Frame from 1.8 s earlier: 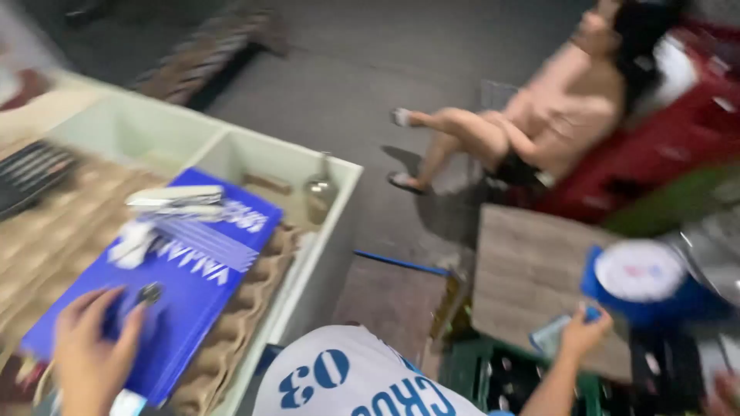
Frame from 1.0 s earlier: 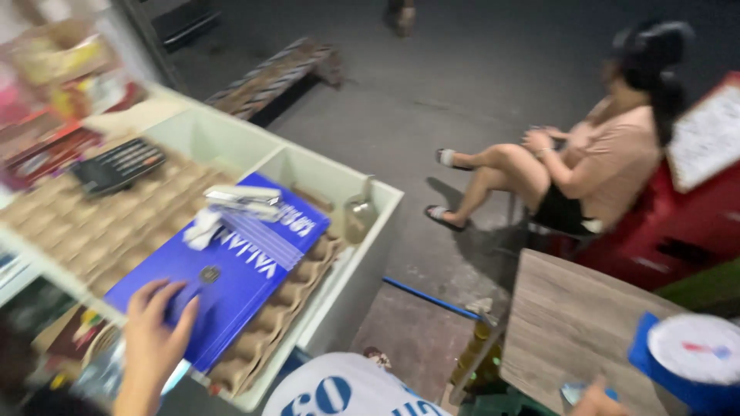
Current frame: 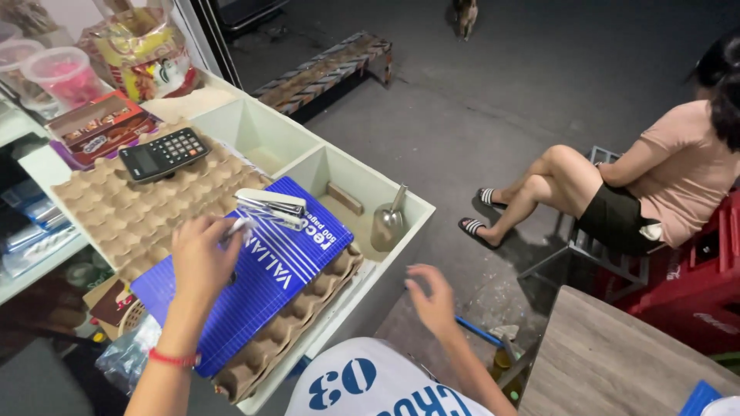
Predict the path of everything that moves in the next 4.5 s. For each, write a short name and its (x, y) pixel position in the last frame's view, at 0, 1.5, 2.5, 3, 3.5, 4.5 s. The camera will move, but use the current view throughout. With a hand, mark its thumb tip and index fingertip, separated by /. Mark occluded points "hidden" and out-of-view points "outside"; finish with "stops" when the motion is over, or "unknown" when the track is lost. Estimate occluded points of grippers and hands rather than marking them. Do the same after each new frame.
crumpled white tissue: (239, 228) (317, 308) (328, 284) (282, 278) (291, 266) (267, 269)
left hand: (241, 236)/(239, 225) (293, 311)/(298, 310) (222, 314)/(208, 301) (229, 293)/(211, 276) (233, 284)/(213, 277) (228, 294)/(208, 281)
right hand: (409, 279)/(409, 270) (301, 312)/(297, 305) (309, 290)/(309, 280) (271, 285)/(265, 282) (280, 272)/(274, 270) (256, 276)/(249, 274)

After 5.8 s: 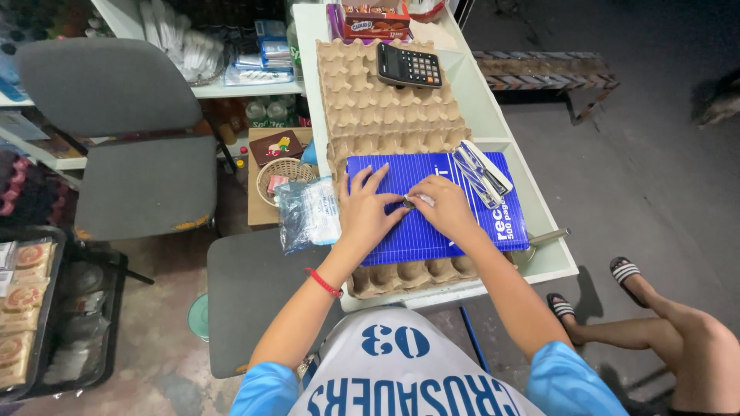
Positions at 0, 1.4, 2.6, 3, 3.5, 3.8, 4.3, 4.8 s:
crumpled white tissue: (422, 200) (434, 210) (431, 199) stops
right hand: (413, 200)/(411, 197) (422, 210)/(419, 207) (420, 204)/(429, 196) (422, 208)/(436, 201) (422, 202)/(439, 196) (427, 205)/(446, 198) (422, 205)/(437, 199) (425, 208)/(439, 197)

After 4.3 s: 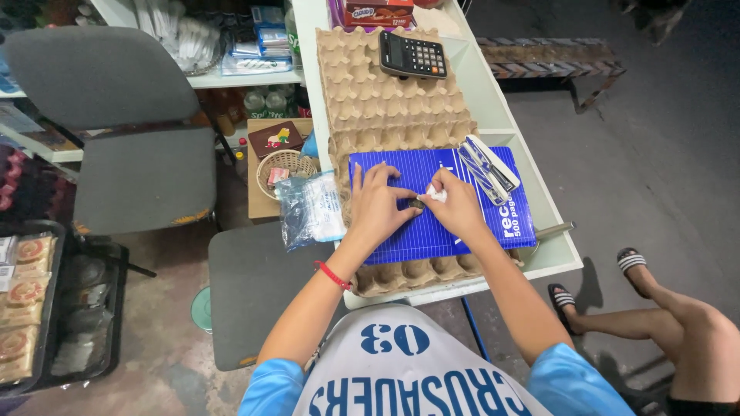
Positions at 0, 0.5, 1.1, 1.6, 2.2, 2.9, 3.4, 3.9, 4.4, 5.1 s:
crumpled white tissue: (436, 194) (438, 193) (437, 190) (438, 199) (428, 202) (428, 201) (440, 196) (478, 198) (462, 198) (425, 190)
left hand: (415, 212)/(412, 197) (415, 212)/(412, 197) (415, 211)/(413, 196) (415, 212)/(412, 197) (417, 212)/(412, 197) (415, 214)/(412, 197) (416, 213)/(413, 197) (418, 203)/(397, 192) stops
right hand: (423, 201)/(439, 194) (426, 203)/(440, 193) (426, 202)/(438, 190) (427, 205)/(439, 197) (417, 208)/(425, 199) (417, 204)/(426, 192) (428, 198)/(436, 187) (477, 185)/(473, 177) (460, 192)/(456, 180) (412, 192)/(411, 187)

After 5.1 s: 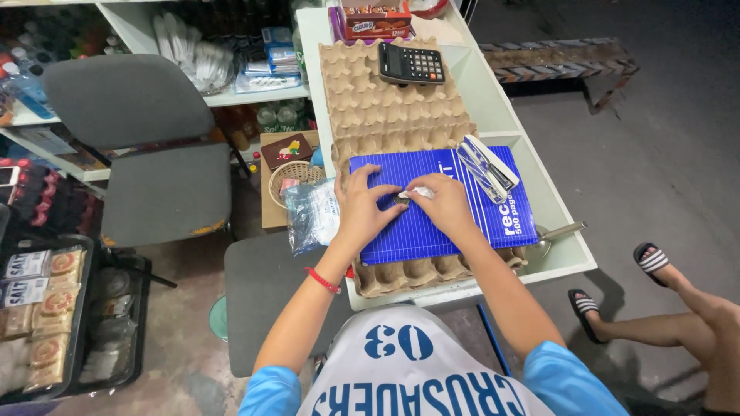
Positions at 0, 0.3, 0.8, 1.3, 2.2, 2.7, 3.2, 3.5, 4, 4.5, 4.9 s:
crumpled white tissue: (421, 192) (418, 197) (419, 197) (414, 190) (414, 190) (432, 182) (440, 190) (433, 185) (420, 194) (407, 191) (414, 190)
left hand: (402, 207)/(398, 191) (402, 208)/(397, 194) (402, 207)/(398, 192) (402, 207)/(397, 193) (401, 207)/(397, 192) (402, 206)/(397, 191) (424, 256)/(402, 204) (399, 271)/(404, 206) (406, 271)/(404, 212) stops
right hand: (409, 194)/(407, 189) (408, 198)/(406, 194) (407, 197)/(406, 194) (403, 192)/(403, 189) (404, 193)/(403, 190) (416, 190)/(416, 184) (430, 182)/(423, 178) (415, 187)/(415, 181) (406, 197)/(406, 194) (395, 194)/(395, 193) (400, 195)/(401, 192)

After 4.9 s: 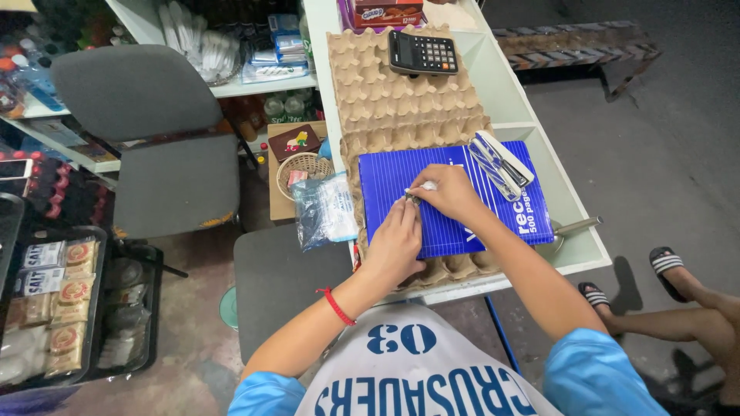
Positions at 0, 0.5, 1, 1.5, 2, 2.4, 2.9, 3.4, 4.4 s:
crumpled white tissue: (427, 186) (457, 191) (457, 187) (441, 200) (438, 193) (436, 188) (436, 185) (404, 197) (401, 195)
left hand: (420, 266)/(415, 209) (416, 267)/(414, 208) (425, 265)/(416, 208) (432, 200)/(427, 180) (436, 198)/(437, 186) (429, 191)/(426, 181) (430, 195)/(429, 179) (426, 259)/(417, 212) (418, 230)/(416, 212)
right hand: (412, 191)/(413, 188) (457, 171)/(444, 177) (463, 202)/(449, 175) (449, 202)/(448, 189) (446, 188)/(447, 183) (437, 194)/(441, 182) (430, 190)/(437, 177) (413, 198)/(406, 194) (411, 196)/(407, 197)

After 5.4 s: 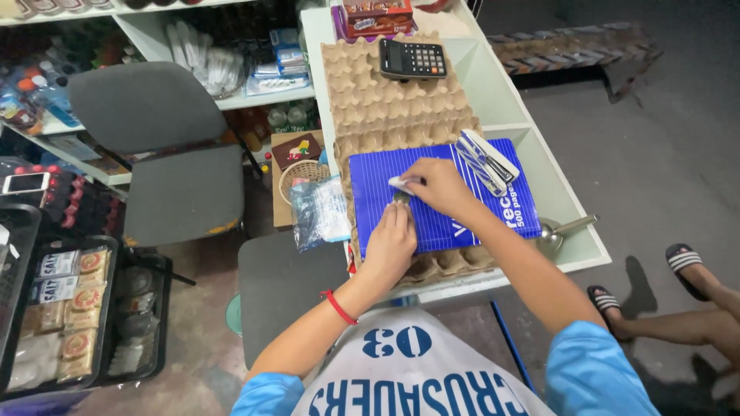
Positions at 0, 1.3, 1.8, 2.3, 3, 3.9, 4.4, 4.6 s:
small dark coin: (401, 198) (405, 203) (407, 199) (406, 201) (406, 203) (409, 210) (420, 212) (425, 213)
crumpled white tissue: (401, 183) (437, 175) (464, 184) (407, 195) (448, 192) (462, 196) stops
left hand: (407, 224)/(407, 208) (393, 217)/(400, 190) (409, 210)/(385, 208) (411, 255)/(403, 204) (409, 239)/(401, 209) (404, 217)/(408, 201) (411, 197)/(417, 198) (420, 246)/(417, 216)
right hand: (407, 183)/(403, 180) (438, 177)/(430, 169) (466, 187)/(459, 182) (412, 199)/(408, 192) (463, 198)/(454, 193) unknown

